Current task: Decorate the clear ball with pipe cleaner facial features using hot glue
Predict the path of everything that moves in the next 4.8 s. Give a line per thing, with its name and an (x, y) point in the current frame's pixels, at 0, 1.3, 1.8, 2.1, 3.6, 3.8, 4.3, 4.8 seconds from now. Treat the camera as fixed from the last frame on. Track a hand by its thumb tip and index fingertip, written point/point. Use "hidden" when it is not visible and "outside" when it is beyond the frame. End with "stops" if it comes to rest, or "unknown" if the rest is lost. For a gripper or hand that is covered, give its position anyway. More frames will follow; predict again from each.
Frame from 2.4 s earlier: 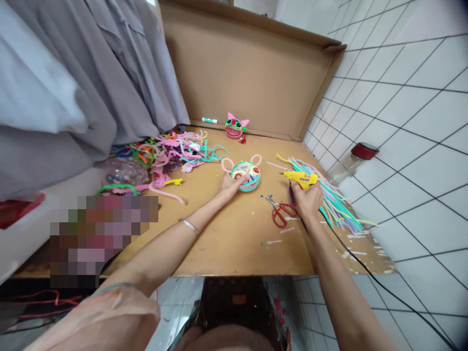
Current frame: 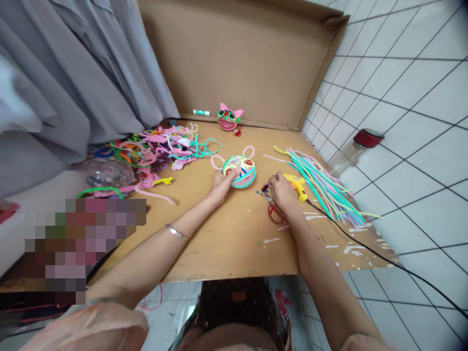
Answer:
yellow hot glue gun: (296, 184) (288, 185) (291, 164) (282, 171) (277, 171) stops
purple tassel: (265, 189) (311, 225) stops
right hand: (271, 184)/(267, 187) (286, 186)/(298, 196) (287, 170)/(294, 172) (277, 180)/(286, 178) (274, 180)/(282, 177) stops

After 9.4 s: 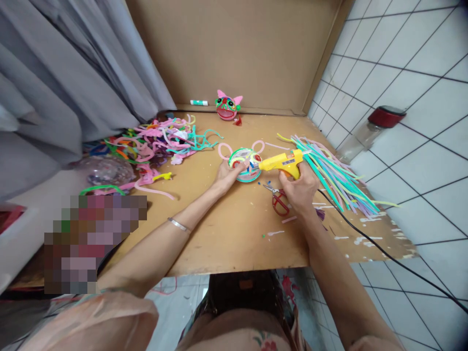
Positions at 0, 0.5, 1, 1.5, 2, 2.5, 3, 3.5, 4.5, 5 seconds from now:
yellow hot glue gun: (284, 162) (280, 165) (295, 171) (298, 176) stops
right hand: (283, 172)/(290, 169) (281, 174)/(286, 173) (290, 176)/(302, 177) (259, 176)/(256, 177) (254, 175)/(253, 177) (262, 180)/(260, 186) (260, 182)/(261, 187) (264, 178)/(256, 175) (260, 176)/(254, 174) (256, 177)/(250, 172)

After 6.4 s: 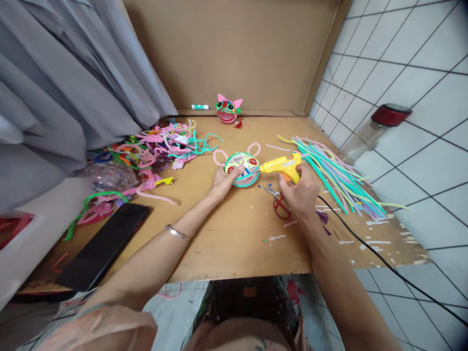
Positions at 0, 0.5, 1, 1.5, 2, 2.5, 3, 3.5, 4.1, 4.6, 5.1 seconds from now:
yellow hot glue gun: (284, 166) (280, 166) (281, 165) (286, 165) (282, 166) (277, 168) (277, 168) (289, 163) (290, 173) (297, 178) (297, 178)
right hand: (281, 176)/(291, 169) (279, 176)/(288, 169) (280, 176)/(287, 169) (284, 176)/(293, 170) (281, 177)/(290, 173) (277, 179)/(285, 171) (276, 178)/(285, 171) (287, 174)/(297, 168) (284, 174)/(292, 171) (252, 173)/(266, 168) (251, 173)/(265, 165)

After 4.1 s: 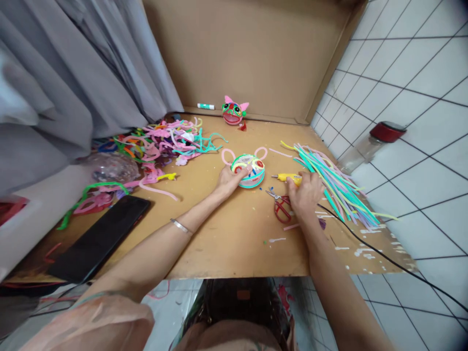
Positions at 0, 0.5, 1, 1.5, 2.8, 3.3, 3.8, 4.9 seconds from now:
left hand: (248, 168)/(245, 166) (251, 171)/(249, 169) (251, 171)/(250, 168) (251, 172)/(250, 171) (250, 181)/(246, 166) stops
right hand: (286, 179)/(293, 177) (257, 175)/(270, 172) (256, 175)/(269, 169) (254, 177)/(267, 167) (256, 179)/(268, 171) (255, 181)/(269, 172) stops

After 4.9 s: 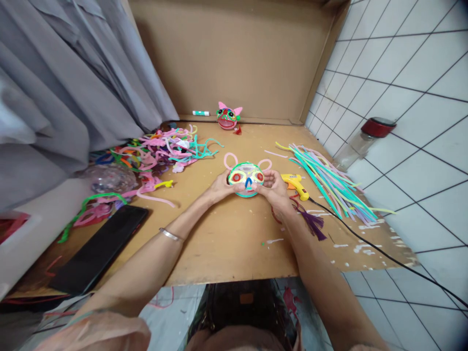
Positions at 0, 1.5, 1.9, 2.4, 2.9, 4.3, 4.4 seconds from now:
right hand: (251, 185)/(263, 175) (250, 185)/(248, 181) (252, 185)/(257, 180) (253, 184)/(263, 165) (250, 187)/(267, 160) (293, 184)/(299, 179) (294, 187)/(298, 186)

